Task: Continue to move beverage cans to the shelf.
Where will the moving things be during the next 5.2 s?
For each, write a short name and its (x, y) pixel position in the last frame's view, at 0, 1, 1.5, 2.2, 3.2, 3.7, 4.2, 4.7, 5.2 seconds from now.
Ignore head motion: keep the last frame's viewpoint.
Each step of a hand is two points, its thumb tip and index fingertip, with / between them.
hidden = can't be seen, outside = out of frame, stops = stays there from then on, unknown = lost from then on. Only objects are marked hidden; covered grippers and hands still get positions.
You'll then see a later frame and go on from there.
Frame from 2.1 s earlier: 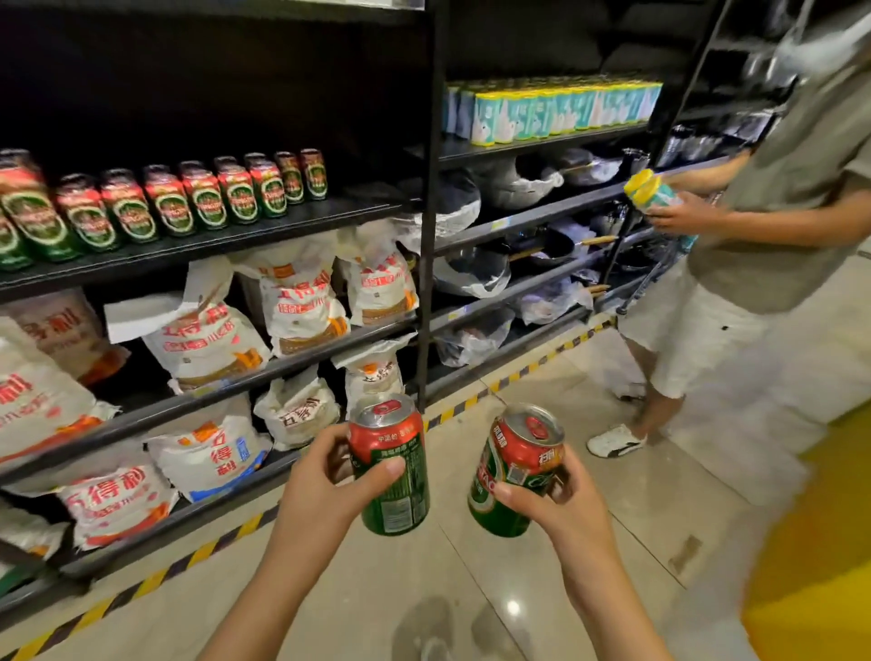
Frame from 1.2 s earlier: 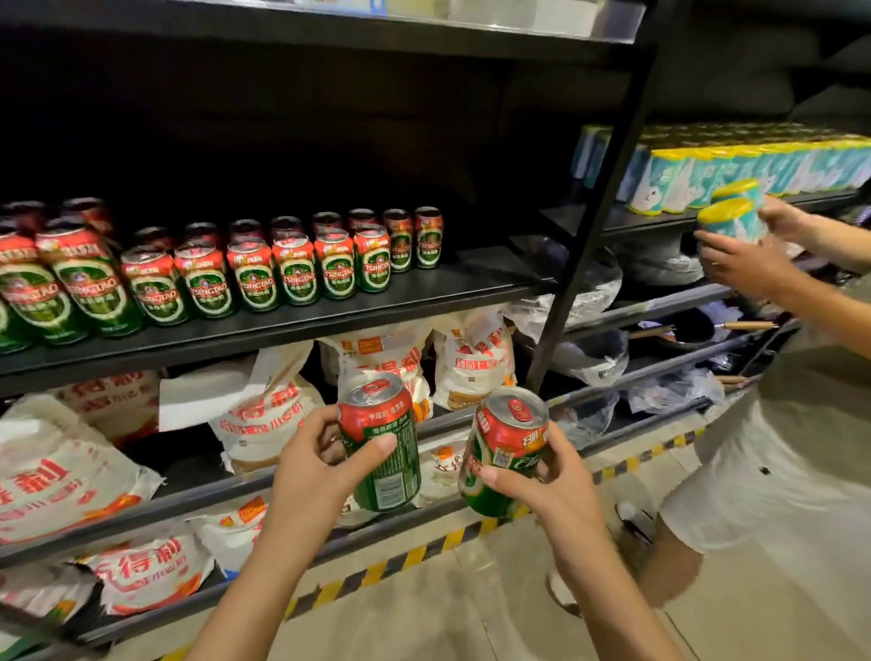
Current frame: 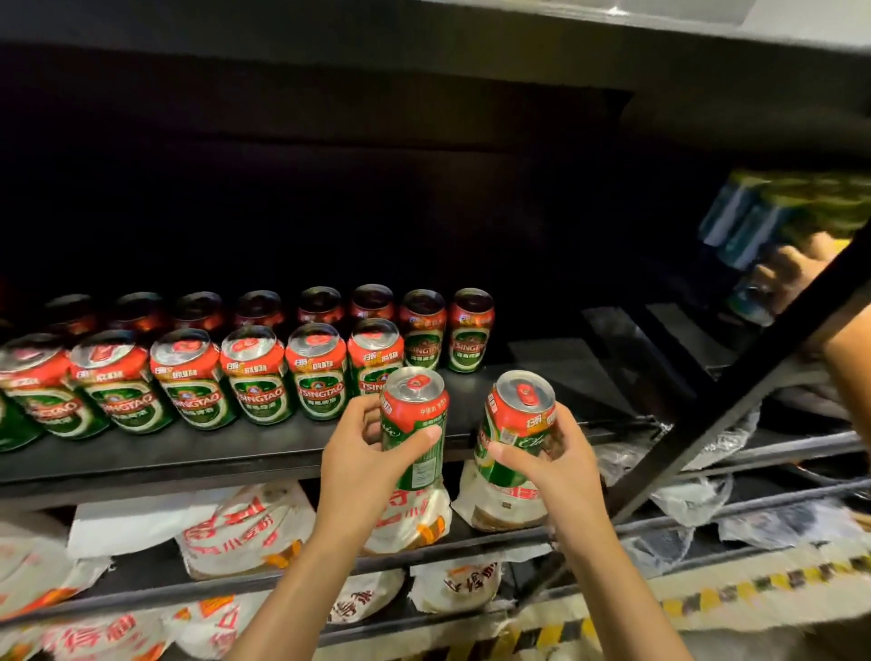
red and green Tsingtao beer can: (414, 429) (432, 387) (432, 379) (436, 377) (442, 370) stops
red and green Tsingtao beer can: (514, 428) (497, 379) (494, 377) stops
left hand: (435, 432)/(404, 400) (457, 397)/(415, 364) (456, 393)/(410, 361) (459, 387)/(408, 346) (458, 379)/(420, 340) (473, 374)/(428, 338) (464, 379)/(421, 333) (474, 381)/(434, 340) (458, 381)/(431, 335)
right hand: (485, 454)/(516, 401) (474, 402)/(497, 360) (473, 401)/(502, 356) (473, 399)/(504, 359) (478, 393)/(504, 350) (480, 393)/(502, 356) (479, 396)/(505, 359) stops

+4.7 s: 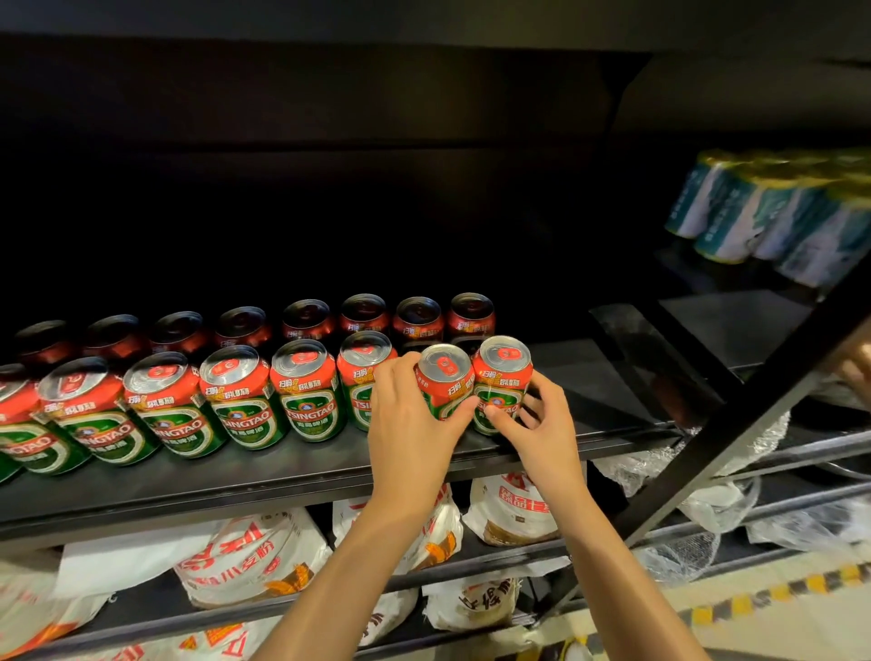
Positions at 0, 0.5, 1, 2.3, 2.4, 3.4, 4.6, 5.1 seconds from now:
red and green Tsingtao beer can: (445, 386) (443, 388) (438, 394) (426, 379) stops
red and green Tsingtao beer can: (499, 384) (498, 384) (496, 385) (483, 372) stops
left hand: (476, 396)/(430, 353) (458, 396)/(426, 347) (457, 419)/(406, 378) (441, 409)/(402, 396) (441, 406)/(405, 399) (430, 460)/(416, 428) unknown
right hand: (485, 410)/(509, 369) (487, 416)/(509, 372) (484, 425)/(508, 370) (473, 411)/(495, 365) (473, 410)/(495, 363) (506, 465)/(510, 423) unknown

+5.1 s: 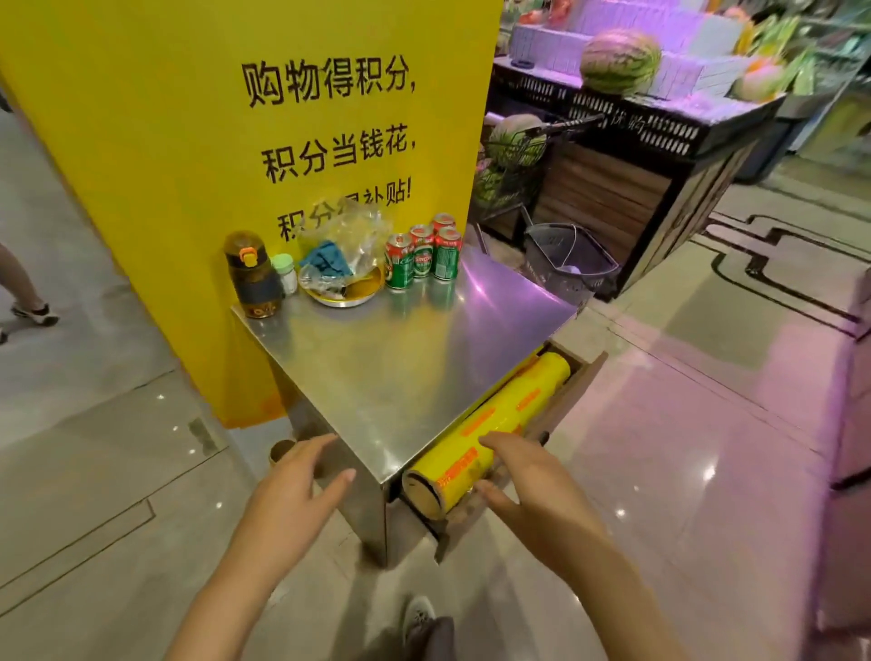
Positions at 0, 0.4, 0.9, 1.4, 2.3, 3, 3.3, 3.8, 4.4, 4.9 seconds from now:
red and green Tsingtao beer can: (399, 263) (399, 263) (399, 263) (398, 259) (418, 295) outside outside hidden hidden hidden
red and green Tsingtao beer can: (446, 255) (446, 255) (446, 255) (447, 252) (457, 263) (293, 573) outside outside hidden hidden
left hand: (356, 469)/(343, 427) (444, 338)/(431, 316) (423, 262)/(397, 252) (417, 254)/(384, 236) (434, 262)/(392, 275) outside unknown
right hand: (474, 474)/(475, 427) (523, 349)/(520, 324) (474, 261)/(475, 244) (441, 258)/(446, 239) (453, 257)/(450, 240) (291, 618)/(240, 549) outside unknown

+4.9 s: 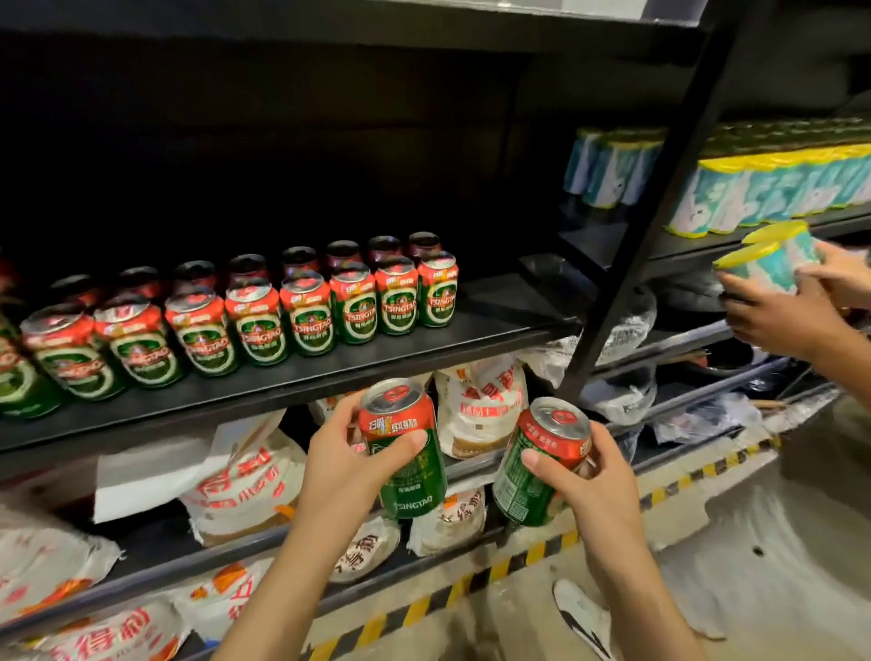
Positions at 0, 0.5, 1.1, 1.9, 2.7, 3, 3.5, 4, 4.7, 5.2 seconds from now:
red and green Tsingtao beer can: (403, 448) (489, 335) (492, 281) (483, 248) (463, 251) stops
red and green Tsingtao beer can: (540, 462) (563, 337) (539, 293) (521, 268) (499, 254) (491, 253) stops
left hand: (424, 437)/(397, 394) (501, 333)/(477, 304) (512, 282)/(491, 257) (498, 243)/(482, 231) (476, 248)/(456, 230) (469, 253)/(451, 232) (473, 243)/(452, 235) (467, 247)/(453, 229) (471, 243)/(450, 233) (473, 240)/(444, 230)
right hand: (521, 458)/(547, 418) (543, 336)/(561, 312) (523, 289)/(542, 270) (509, 259)/(527, 246) (484, 250)/(503, 236) (473, 250)/(493, 232) (480, 276)/(496, 249) (479, 274)/(489, 256) stops

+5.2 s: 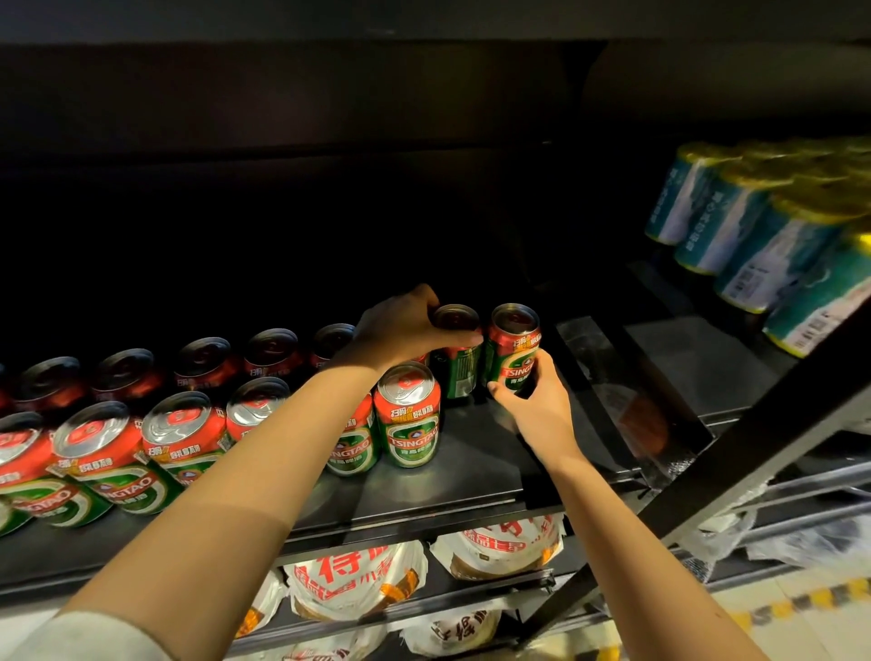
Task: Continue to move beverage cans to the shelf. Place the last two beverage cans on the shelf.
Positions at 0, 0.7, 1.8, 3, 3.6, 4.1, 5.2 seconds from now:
red and green Tsingtao beer can: (456, 352) (453, 350) (458, 352) (456, 352) (455, 351) (458, 322) (458, 322)
left hand: (477, 337)/(441, 309) (476, 338)/(441, 308) (475, 344)/(450, 306) (467, 348)/(460, 305) (466, 348)/(458, 308) (507, 390)/(520, 339) unknown
right hand: (491, 384)/(511, 353) (490, 385)/(512, 351) (489, 383)/(513, 352) (487, 384)/(511, 350) (485, 386)/(511, 353) (565, 495)/(593, 453) unknown

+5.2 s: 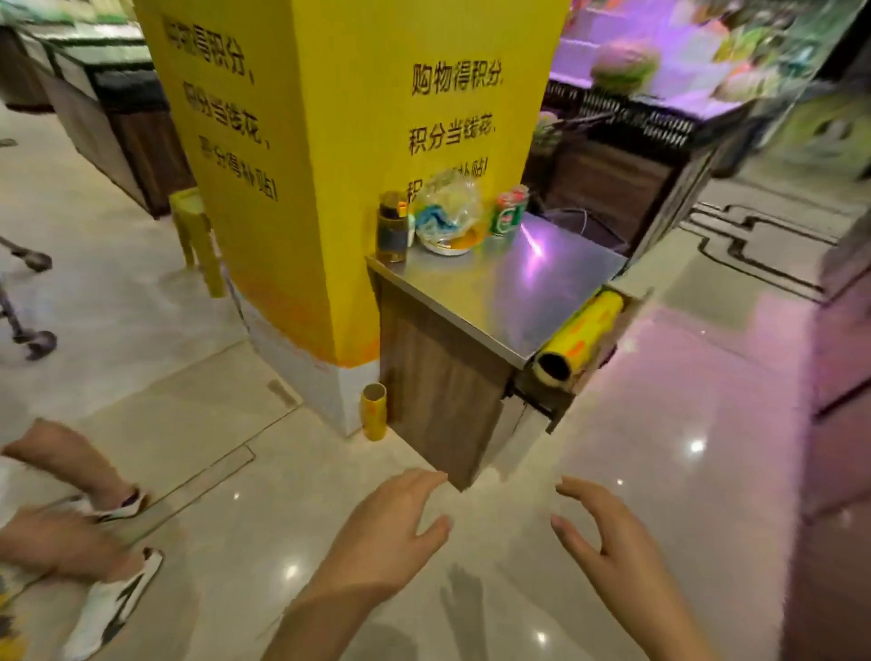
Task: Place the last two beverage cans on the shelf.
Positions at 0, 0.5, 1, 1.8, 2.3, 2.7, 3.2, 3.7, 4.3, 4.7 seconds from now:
red and green Tsingtao beer can: (505, 214) (505, 214) (505, 214) (505, 214) (505, 212) (508, 217) (502, 266) (495, 494) outside outside
red and green Tsingtao beer can: (519, 207) (519, 207) (519, 207) (519, 207) (517, 207) (532, 208) (529, 237) (487, 370) (254, 501) outside
left hand: (460, 500)/(453, 452) (500, 354)/(489, 334) (547, 249)/(541, 239) (525, 212)/(497, 209) (521, 208)/(502, 199) (528, 208)/(503, 202) (527, 253)/(492, 245) (516, 459)/(482, 475) outside outside
right hand: (549, 516)/(547, 483) (569, 352)/(561, 334) (591, 268)/(587, 260) (528, 215)/(527, 204) (516, 216)/(512, 205) (532, 216)/(527, 203) (532, 253)/(525, 228) (507, 395)/(459, 355) (287, 537)/(212, 492) outside

